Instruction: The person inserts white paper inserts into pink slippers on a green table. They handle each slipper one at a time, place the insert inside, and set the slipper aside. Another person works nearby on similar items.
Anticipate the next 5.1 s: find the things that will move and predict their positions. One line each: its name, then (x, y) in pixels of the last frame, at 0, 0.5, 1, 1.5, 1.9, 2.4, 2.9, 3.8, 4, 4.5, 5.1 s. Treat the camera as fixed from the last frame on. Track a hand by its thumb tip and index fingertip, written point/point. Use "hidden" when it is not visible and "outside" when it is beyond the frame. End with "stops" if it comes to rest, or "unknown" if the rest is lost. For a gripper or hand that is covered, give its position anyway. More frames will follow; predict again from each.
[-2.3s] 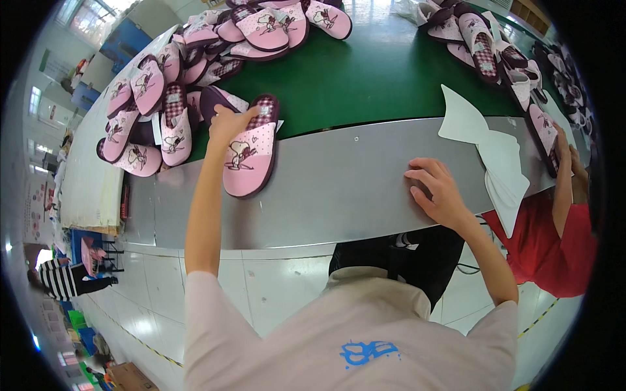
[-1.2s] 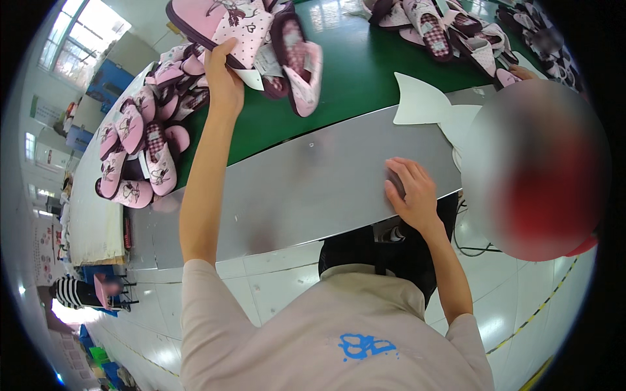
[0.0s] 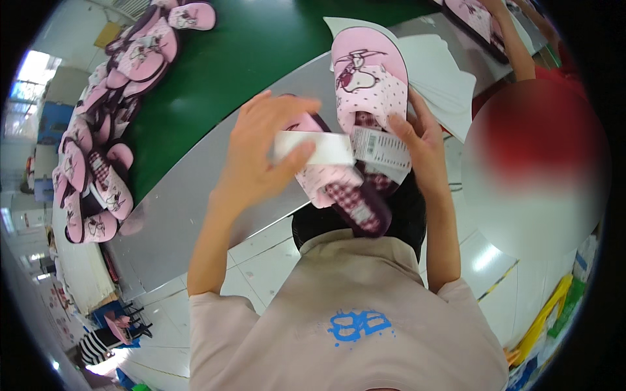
pink cartoon slipper: (331, 178) (339, 170) (306, 155) stops
pink cartoon slipper: (372, 103) (367, 109) (367, 119) stops
white paper insert: (350, 24) (350, 24) (350, 24) (350, 24) (350, 24) (350, 24) (350, 24) (352, 31) (403, 16) (407, 135) (428, 128)
left hand: (308, 147)/(310, 99) (334, 160)/(346, 129) (325, 159)/(332, 135) (311, 167)/(306, 152) (341, 174)/(336, 158) (359, 170)/(346, 141) (373, 189)/(359, 152) (388, 210)/(381, 174) (396, 229)/(391, 187) (369, 247)/(381, 220) (379, 207)/(383, 162)
right hand: (390, 116)/(394, 84) (385, 116)/(392, 88) (388, 170)/(399, 144) (391, 166)/(394, 167) (381, 184)/(383, 183) (370, 196)/(368, 192) (429, 138)/(431, 125) (364, 2)/outside outside (439, 173)/(437, 160) (448, 165)/(437, 161)

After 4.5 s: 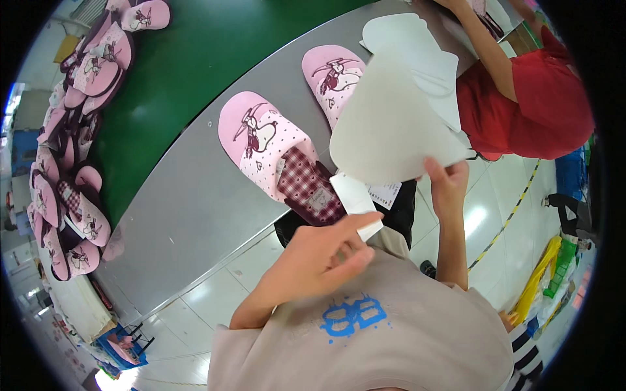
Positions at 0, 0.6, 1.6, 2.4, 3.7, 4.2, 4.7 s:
pink cartoon slipper: (280, 159) (280, 159) (280, 159) (280, 159) (283, 154) (269, 134) (269, 134)
white paper insert: (391, 125) (410, 113) (416, 113) (397, 133) (389, 120) (315, 204) (317, 217)
left hand: (361, 249)/(370, 218) (365, 202)/(367, 156) (388, 275)/(396, 181) (337, 227)/(338, 196) (341, 196)/(329, 155) (325, 234)/(236, 140) (302, 263)/(230, 165)
right hand: (426, 160)/(421, 145) (433, 149)/(420, 146) (435, 171)/(421, 163) (420, 181)/(406, 166) (422, 160)/(405, 155) (357, 242)/(342, 226) (430, 248)/(388, 232)

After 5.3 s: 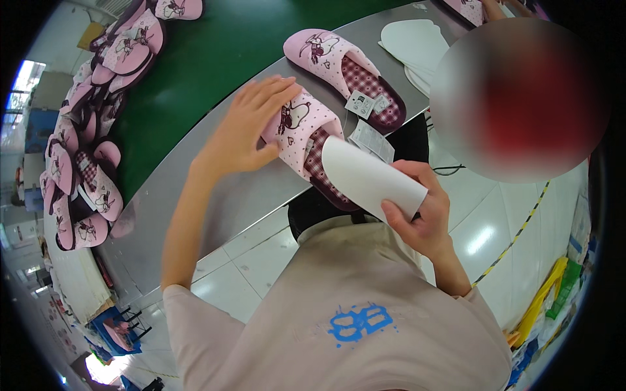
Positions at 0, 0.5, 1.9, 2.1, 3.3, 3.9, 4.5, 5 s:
pink cartoon slipper: (308, 135) (310, 142) (308, 137) (308, 135) (312, 143) (332, 152) (328, 152) (321, 146)
white paper insert: (372, 180) (356, 157) (336, 138) (334, 137) (323, 156) hidden hidden hidden
left hand: (285, 147)/(296, 87) (297, 172)/(298, 111) (313, 170)/(306, 105) (315, 170)/(306, 103) (281, 114)/(284, 92) (281, 165)/(293, 129) (280, 162)/(290, 131) (270, 144)/(285, 122)
right hand: (386, 202)/(390, 178) (363, 176)/(370, 153) (326, 151)/(337, 141) (325, 149)/(334, 140) (307, 182)/(313, 159) (312, 213)/(296, 173) (306, 202)/(304, 172) (340, 179)/(331, 171)

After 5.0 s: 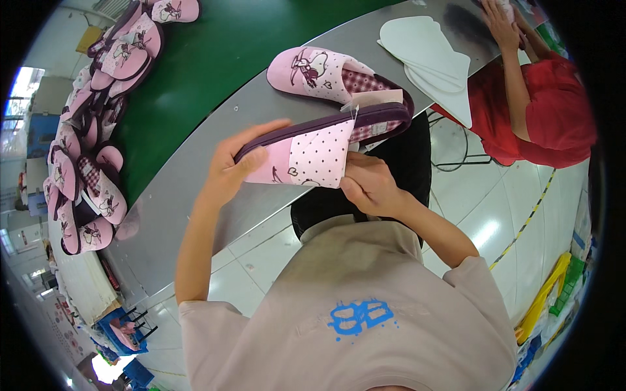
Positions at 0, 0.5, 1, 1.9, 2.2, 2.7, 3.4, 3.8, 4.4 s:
pink cartoon slipper: (318, 150) (322, 162) (331, 154) (321, 143) (319, 151) (319, 152) (318, 152) (316, 151) (312, 150)
left hand: (267, 149)/(282, 125) (275, 159)/(287, 136) (289, 164)/(300, 138) (312, 148)/(316, 116) (302, 154)/(319, 118) (307, 148)/(315, 126) (307, 145)/(307, 129) (309, 149)/(306, 114) (318, 172)/(300, 130)
right hand: (338, 181)/(330, 173) (340, 196)/(332, 185) (308, 201)/(300, 181) (403, 32)/(406, 16) (400, 30)/(406, 17) (405, 27)/(412, 16) (421, 95)/(427, 62) (409, 70)/(417, 55) (448, 67)/(440, 51)

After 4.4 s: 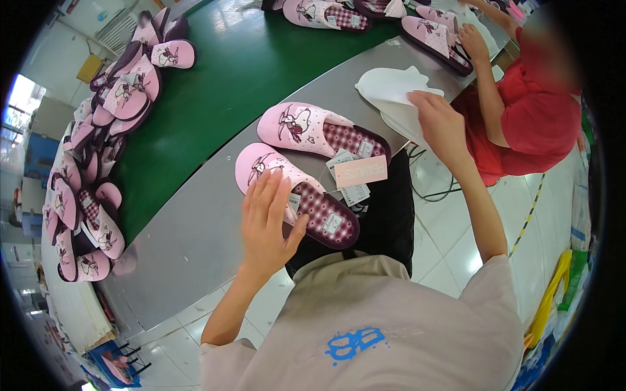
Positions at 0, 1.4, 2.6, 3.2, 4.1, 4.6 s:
pink cartoon slipper: (324, 134) (316, 130) (330, 131) (328, 130) (332, 122) (329, 120)
white paper insert: (393, 94) (356, 141) (381, 130) (372, 136) (366, 114) (345, 106)
left hand: (305, 216)/(286, 179) (301, 154)/(308, 102) (304, 133)/(299, 106) (306, 144)/(304, 105) (320, 151)/(316, 101) (324, 142)/(319, 96)
right hand: (420, 105)/(412, 90) (371, 147)/(371, 132) (401, 133)/(402, 125) (386, 152)/(385, 128) (379, 127)/(368, 112) (341, 121)/(345, 115)

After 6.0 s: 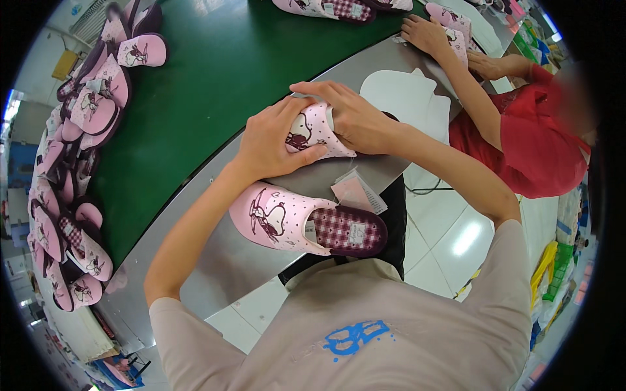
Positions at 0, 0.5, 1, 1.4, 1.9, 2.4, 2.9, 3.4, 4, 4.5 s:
pink cartoon slipper: (307, 222) (307, 222) (307, 222) (307, 222) (307, 222) (307, 222) (307, 222) (307, 222) (312, 223) outside
pink cartoon slipper: (323, 132) (322, 133) (321, 128) (327, 130) (332, 126) (341, 195) (351, 183) (344, 158) (349, 175) hidden
left hand: (321, 149)/(310, 102) (324, 153)/(310, 105) (317, 140)/(309, 100) (310, 129)/(305, 102) (267, 96)/(260, 111) (303, 182)/(303, 146) (314, 172)/(306, 147) (297, 123)/(296, 123) (289, 258)/(264, 227) (228, 273)/(205, 259)
right hand: (328, 134)/(321, 122) (324, 140)/(327, 131) (332, 132)/(325, 123) (328, 153)/(338, 138) (326, 167)/(321, 148) (323, 242)/(298, 201) (324, 224)/(305, 190) (339, 199)/(337, 185) (333, 217)/(346, 181) unknown

